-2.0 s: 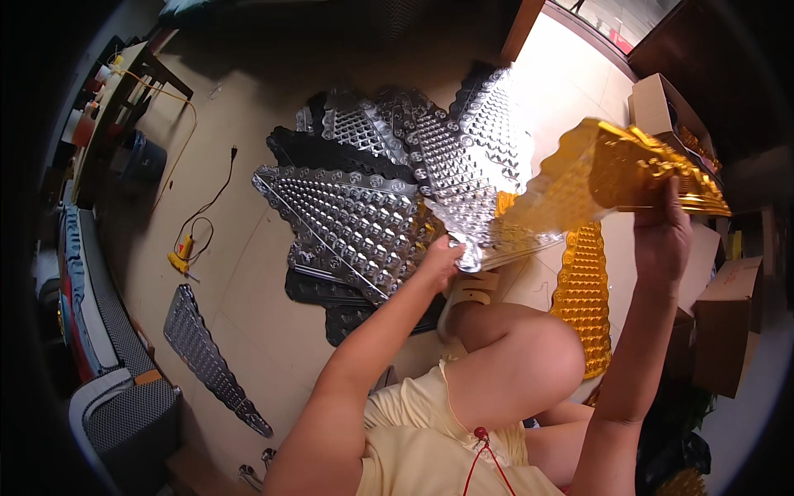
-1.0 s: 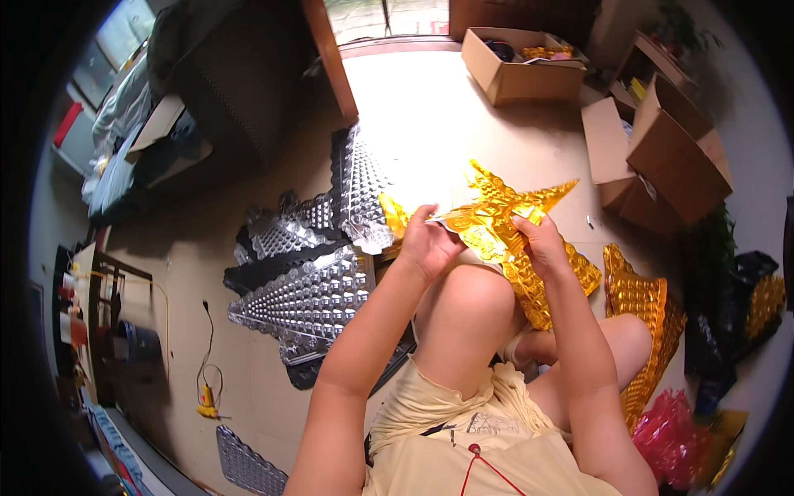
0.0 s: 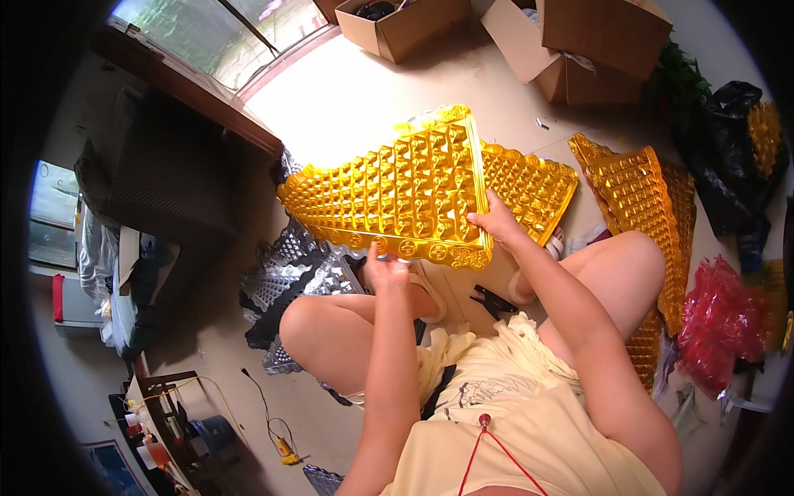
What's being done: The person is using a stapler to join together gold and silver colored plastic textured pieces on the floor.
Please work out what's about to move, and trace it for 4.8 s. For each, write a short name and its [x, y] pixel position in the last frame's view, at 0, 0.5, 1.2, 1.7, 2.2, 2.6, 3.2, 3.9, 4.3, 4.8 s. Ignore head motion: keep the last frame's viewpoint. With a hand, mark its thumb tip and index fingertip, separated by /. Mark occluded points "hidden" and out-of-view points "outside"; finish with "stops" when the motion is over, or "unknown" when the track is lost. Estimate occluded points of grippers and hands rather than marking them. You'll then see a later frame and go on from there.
gold and silver embossed foil piece: [397, 192] [423, 251] [428, 253] [429, 253] [430, 251] stops
black stapler: [493, 301] [493, 301] [493, 301] [493, 301] [493, 301] hidden hidden [512, 305] [518, 313] [517, 294]
left hand: [377, 239]/[386, 234] [476, 274]/[476, 273] [482, 280]/[478, 277] [483, 282]/[478, 279] [486, 282]/[480, 276] [487, 275]/[480, 271] [488, 278]/[482, 273] [496, 266]/[489, 263] [500, 267]/[492, 268] [501, 270]/[493, 273]
right hand: [468, 216]/[475, 194] [492, 247]/[499, 232] [503, 267]/[506, 258] [504, 268]/[505, 258] [512, 259]/[510, 260] [485, 298]/[490, 287] [474, 304]/[475, 294] [514, 309]/[502, 305] [506, 328]/[515, 314] [502, 299]/[511, 295]

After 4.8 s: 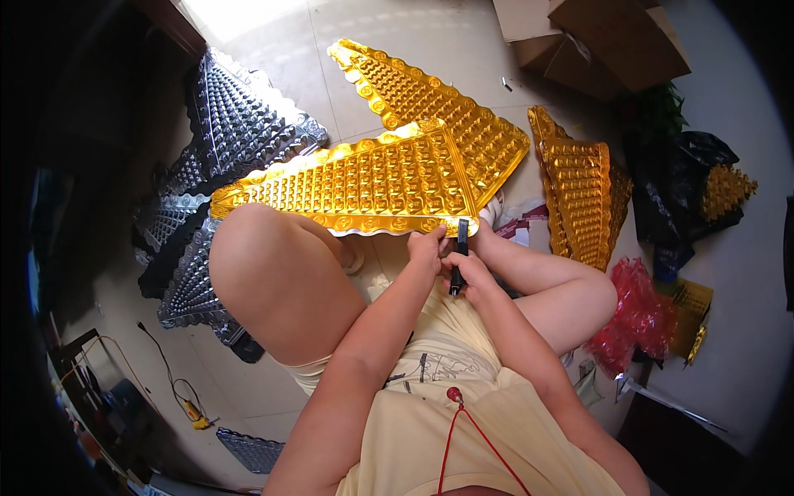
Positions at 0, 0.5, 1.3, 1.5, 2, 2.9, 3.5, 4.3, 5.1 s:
gold and silver embossed foil piece: [370, 184] [371, 184] [373, 184] [379, 183] [391, 183] [400, 184] [416, 187] [420, 190] [441, 186]
black stapler: [459, 254] [460, 250] [473, 239] [484, 234] [454, 253] [459, 236] [460, 246] [448, 242] [480, 234]
left hand: [444, 225]/[433, 225] [443, 225]/[437, 225] [404, 218]/[404, 219] [401, 218]/[397, 220] [412, 218]/[402, 221] [414, 216]/[410, 217] [408, 219]/[403, 219] [406, 219]/[402, 219] [399, 218]/[395, 218]
right hand: [444, 259]/[451, 254] [443, 248]/[444, 252] [459, 249]/[468, 250] [473, 244]/[482, 239] [443, 244]/[443, 256] [447, 247]/[456, 250] [448, 238]/[449, 253] [435, 250]/[444, 255] [464, 239]/[471, 247]

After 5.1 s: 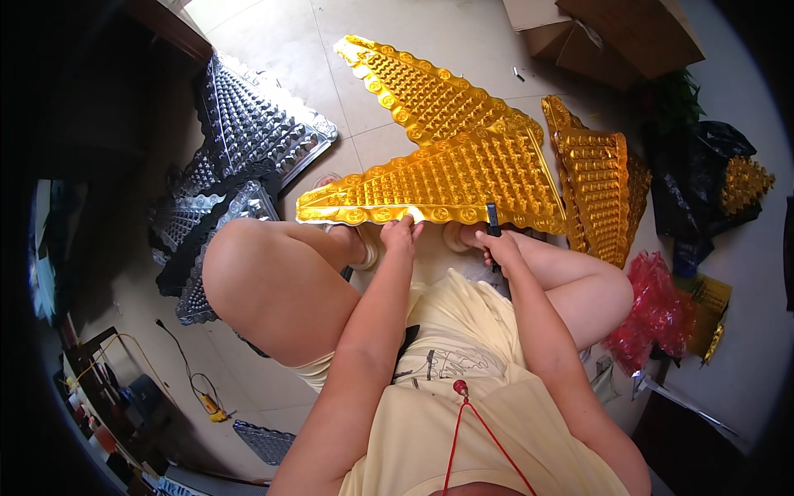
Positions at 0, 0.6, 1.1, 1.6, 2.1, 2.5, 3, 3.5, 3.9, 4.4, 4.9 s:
gold and silver embossed foil piece: [453, 180] [455, 184] [461, 182] [474, 180] [477, 180] [479, 179] [490, 178] [494, 176] stops
black stapler: [494, 228] [449, 243] [453, 239] [470, 243] [438, 243] [446, 237] [453, 244] [423, 249] [426, 241] [420, 252] [394, 256]
left hand: [411, 213]/[407, 213] [418, 218]/[413, 216] [419, 218]/[414, 217] [400, 215]/[390, 216] [404, 217]/[394, 217] [395, 216]/[387, 216] [390, 220]/[377, 218] [393, 219]/[383, 218] [390, 219]/[382, 217] [369, 222]/[369, 222] [371, 223]/[370, 226]
right hand: [477, 234]/[484, 242] [439, 230]/[438, 245] [437, 243]/[446, 246] [458, 237]/[460, 247] [425, 236]/[426, 248] [431, 244]/[440, 249] [442, 237]/[442, 248] [410, 242]/[414, 256] [412, 248]/[419, 254] [408, 250]/[408, 259] [381, 258]/[382, 262]

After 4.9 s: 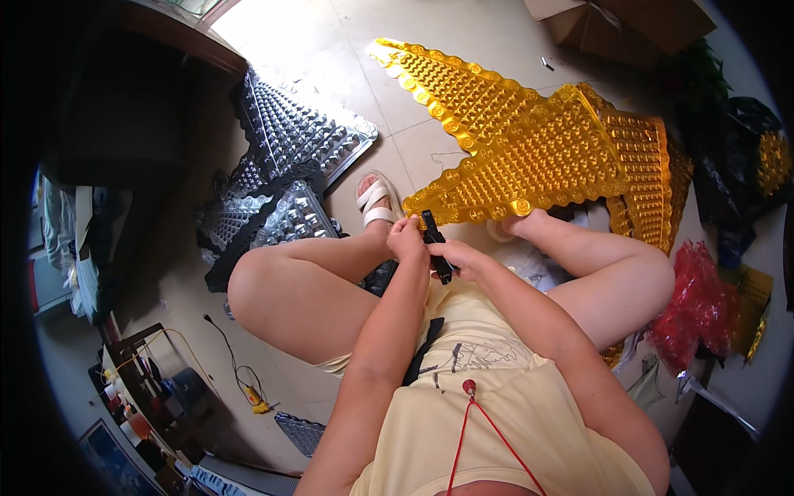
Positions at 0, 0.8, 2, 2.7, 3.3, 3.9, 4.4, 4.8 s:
gold and silver embossed foil piece: [533, 164] [541, 161] [538, 130] [514, 162] [371, 200] [370, 135] [446, 170] [462, 157]
black stapler: [437, 246] [434, 234] [484, 248] stops
left hand: [414, 215]/[413, 218] [413, 212]/[413, 218] [384, 117]/[391, 98] [230, 307]/[231, 202] [50, 283]/[70, 237] [113, 132]/[112, 130] [414, 171]/[412, 154] [411, 192]/[417, 168]
right hand: [424, 247]/[425, 252] [426, 249]/[433, 255] [493, 216]/[487, 220] [543, 115]/[538, 65] [509, 157]/[501, 132] [520, 138]/[526, 135] [440, 245]/[433, 223] [532, 104]/[556, 67]

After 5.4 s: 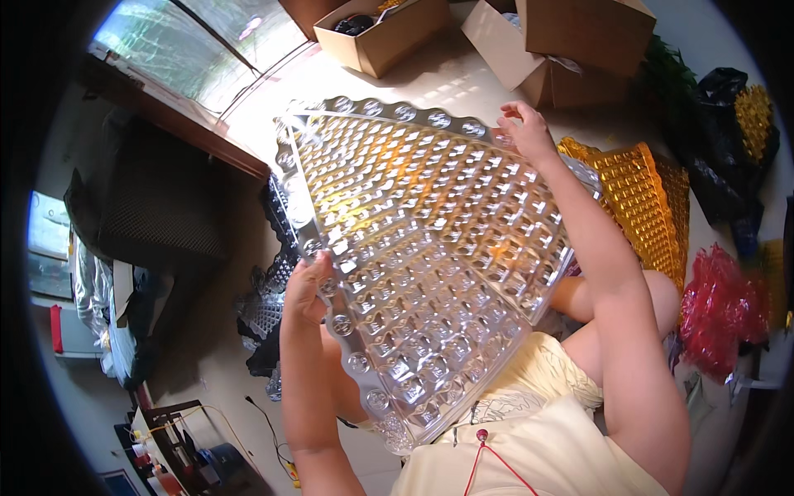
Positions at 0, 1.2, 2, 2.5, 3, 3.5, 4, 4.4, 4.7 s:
gold and silver embossed foil piece: [422, 248] [384, 269] [384, 276] [379, 285] [384, 284] [382, 289] [392, 276] [397, 289] [441, 388]
gold embossed foil piece: hidden [480, 175] [485, 181] [497, 224] [488, 222] [479, 216] [491, 213] [417, 180] [367, 245]
right hand: [503, 120]/[508, 113] [518, 227]/[528, 226] [537, 141]/[535, 145] [590, 200]/[594, 184] [498, 312]/[496, 297] [508, 271]/[512, 272] [534, 171]/[540, 169] [407, 250]/[398, 236] [433, 353]/[417, 346]

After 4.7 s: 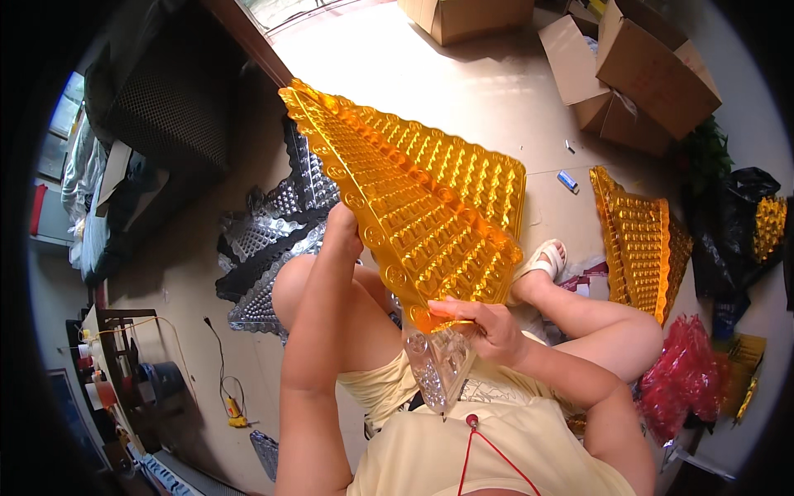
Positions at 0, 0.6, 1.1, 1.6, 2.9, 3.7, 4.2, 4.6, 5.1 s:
gold and silver embossed foil piece: [440, 360] [356, 188] [339, 180] [416, 318] [429, 235] [437, 222] stops
gold embossed foil piece: [422, 198] [451, 268] [450, 266] [424, 218] [422, 220] [431, 211] stops
left hand: [366, 192]/[375, 192] [364, 211]/[371, 221] [390, 244]/[388, 234] [357, 178]/[348, 165] [471, 280]/[469, 279] [485, 278]/[481, 275] [484, 278]/[483, 275] [486, 277]/[485, 276] [492, 280]/[490, 279]
right hand: [461, 322]/[453, 311] [446, 370]/[443, 364] [440, 381]/[440, 377] [515, 291]/[511, 279] [500, 268]/[503, 264] [528, 264]/[521, 275] [518, 274]/[521, 282] [518, 277]/[520, 284] [509, 298]/[512, 304]

